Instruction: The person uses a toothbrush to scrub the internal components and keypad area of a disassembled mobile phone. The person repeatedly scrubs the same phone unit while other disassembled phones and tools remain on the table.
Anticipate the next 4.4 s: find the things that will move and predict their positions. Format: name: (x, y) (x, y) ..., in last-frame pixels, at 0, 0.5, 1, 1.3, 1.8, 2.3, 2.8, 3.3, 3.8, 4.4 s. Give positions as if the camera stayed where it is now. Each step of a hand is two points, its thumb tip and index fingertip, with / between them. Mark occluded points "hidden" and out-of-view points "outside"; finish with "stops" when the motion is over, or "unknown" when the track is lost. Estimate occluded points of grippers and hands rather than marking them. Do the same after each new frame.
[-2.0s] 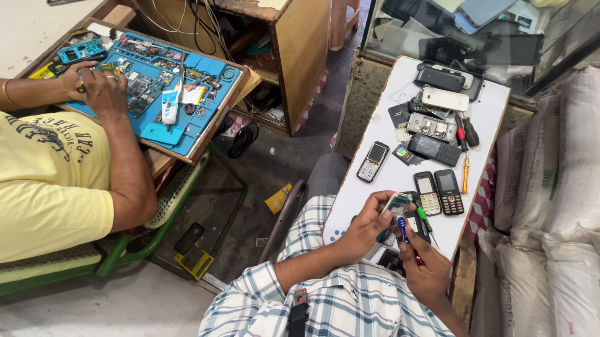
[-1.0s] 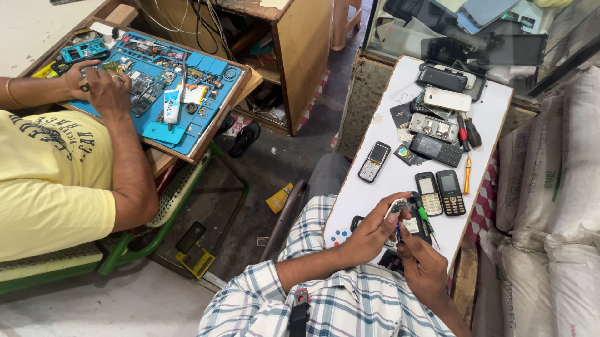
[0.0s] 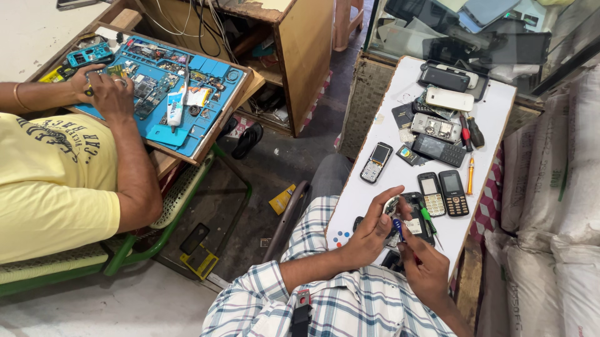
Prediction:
blue and pink toothbrush: (404, 241) (404, 243) (393, 246) (392, 245) (404, 238) (395, 243) (393, 245) (401, 241) (410, 240) (403, 249)
left hand: (386, 219)/(403, 189) (385, 206)/(407, 178) (378, 201)/(398, 176) (378, 199)/(402, 180) (371, 196)/(395, 180) stops
right hand: (401, 247)/(403, 225) (404, 247)/(401, 233) (393, 253)/(390, 233) (391, 252)/(390, 233) (400, 244)/(404, 225) (395, 253)/(392, 229) (393, 255)/(389, 234) (398, 250)/(396, 242) (408, 245)/(411, 226) (399, 251)/(394, 248)

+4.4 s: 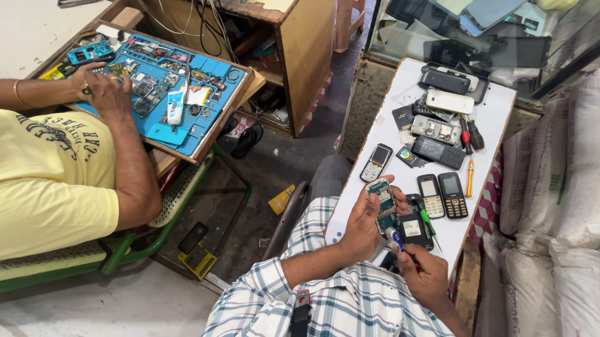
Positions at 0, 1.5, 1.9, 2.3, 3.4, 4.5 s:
right hand: (399, 252)/(395, 248) (404, 245)/(409, 236) (398, 247)/(399, 240) (398, 248)/(400, 240) (400, 245)/(404, 232) (392, 250)/(394, 241)

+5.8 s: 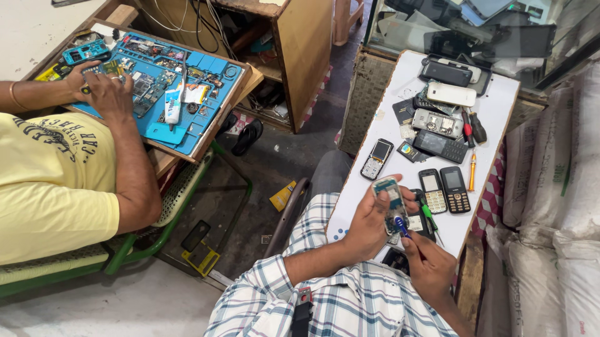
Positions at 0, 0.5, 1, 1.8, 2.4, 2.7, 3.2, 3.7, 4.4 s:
blue and pink toothbrush: (408, 238) (409, 239) (424, 231) (424, 231) (424, 231) (422, 230) (423, 230) (417, 231) (414, 231)
teal phone circuit board: (391, 203) (400, 208) (412, 215) (412, 217) (405, 213) (409, 213) stops
left hand: (381, 192)/(400, 179) (398, 201)/(418, 189) (416, 218)/(425, 206) (411, 215)/(426, 202) (404, 214)/(417, 200) (408, 217)/(423, 198) (404, 212)/(422, 196) (410, 211)/(426, 198) (410, 211)/(425, 196)
right hand: (405, 239)/(410, 231) (406, 240)/(410, 236) (420, 233)/(419, 230) (420, 232)/(423, 225) (418, 229)/(421, 227) (415, 230)/(417, 229) (417, 229)/(416, 226) (413, 232)/(412, 227) (411, 231)/(411, 226)

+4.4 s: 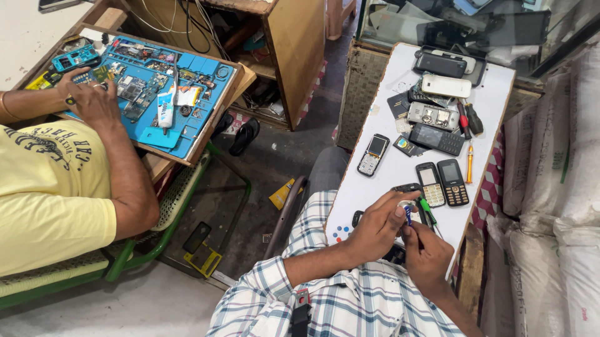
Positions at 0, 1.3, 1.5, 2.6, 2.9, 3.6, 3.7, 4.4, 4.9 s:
blue and pink toothbrush: (411, 227) (395, 233) (394, 236) (424, 224) (495, 238) (517, 247) (511, 245) (507, 241) (505, 239)
teal phone circuit board: (405, 209) (382, 197) (389, 199) (363, 195) (351, 179) (374, 130) (375, 133) (376, 155) (378, 150)
coverless phone with white keypad: (373, 154) (373, 154) (373, 154) (373, 154) (373, 154) (373, 154) (373, 154) (372, 174) (374, 172)
left hand: (404, 208)/(419, 191) (366, 182)/(392, 169) (369, 175)/(403, 168) (333, 172)/(364, 165) (343, 158)/(348, 160) (390, 109)/(380, 106) (392, 113)/(381, 110) (393, 133)/(381, 131) (388, 136)/(382, 128)
right hand: (408, 227)/(408, 222) (391, 237)/(395, 234) (390, 238)/(394, 231) (421, 220)/(422, 215) (496, 236)/(481, 236) (527, 247)/(508, 242) (519, 242)/(502, 240) (513, 237)/(496, 236) (511, 235)/(494, 234)

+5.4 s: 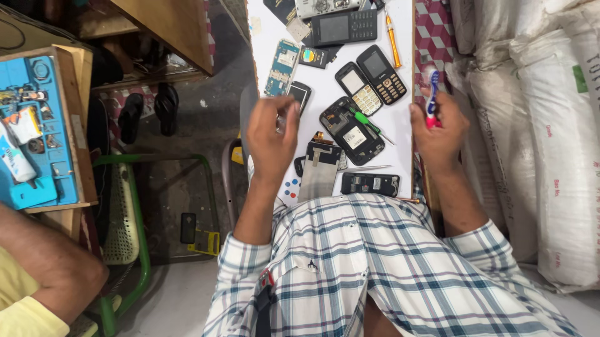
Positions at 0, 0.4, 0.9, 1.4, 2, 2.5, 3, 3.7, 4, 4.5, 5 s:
blue and pink toothbrush: (432, 106) (439, 111) (388, 174) (360, 169) (329, 173) (387, 147) (401, 141) (367, 161) (368, 162) (330, 170) (331, 164)
silver and black display panel: (319, 171) (319, 171) (316, 160) (295, 159) (268, 164) (294, 161) (306, 166) (258, 199) stops
black phone front cover with keypad: (302, 166) (302, 166) (302, 166) (302, 166) (317, 163) (354, 137) (363, 135) (328, 163) (306, 161) (314, 156) (311, 159)
left hand: (296, 106)/(291, 102) (317, 163)/(302, 147) (317, 163)/(298, 143) (290, 152)/(278, 144) (262, 158)/(251, 157) (285, 160)/(275, 144) (295, 169)/(268, 183) (308, 169)/(325, 137) (288, 148)/(311, 122) (283, 148)/(315, 129) (279, 159)/(313, 133)
right hand: (412, 106)/(426, 92) (420, 114)/(421, 112) (387, 177)/(383, 167) (349, 169)/(350, 153) (322, 171)/(318, 153) (362, 144)/(369, 134) (371, 141)/(379, 132) (339, 166)/(342, 154) (345, 165)/(345, 141) (332, 170)/(335, 123) (331, 164)/(331, 127)

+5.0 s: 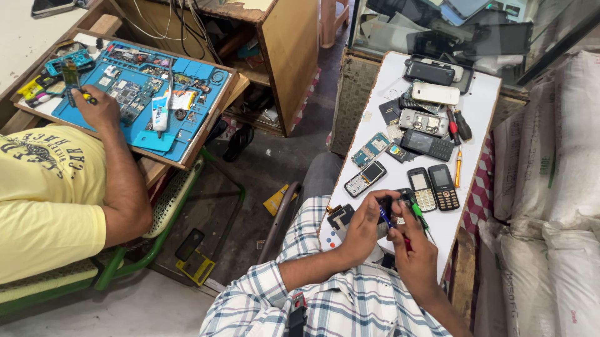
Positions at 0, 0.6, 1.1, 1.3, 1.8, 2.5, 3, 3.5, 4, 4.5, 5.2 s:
black phone front cover with keypad: (384, 215) (389, 217) (392, 220) (393, 220) (393, 222) (395, 222) (395, 223) (392, 215) (394, 223) (392, 218) (394, 223)
left hand: (370, 201)/(396, 198) (381, 207)/(400, 199) (382, 209)/(393, 200) (388, 212)/(396, 203) (383, 210)/(392, 199) (389, 217)/(399, 200) stops
right hand: (394, 228)/(407, 202) (400, 230)/(409, 206) (408, 235)/(400, 210) (406, 234)/(393, 212) (407, 234)/(397, 220) (406, 235)/(402, 211) (405, 233)/(399, 226) (402, 234)/(393, 217) (407, 237)/(399, 213) (403, 232)/(397, 216) (405, 234)/(401, 211)

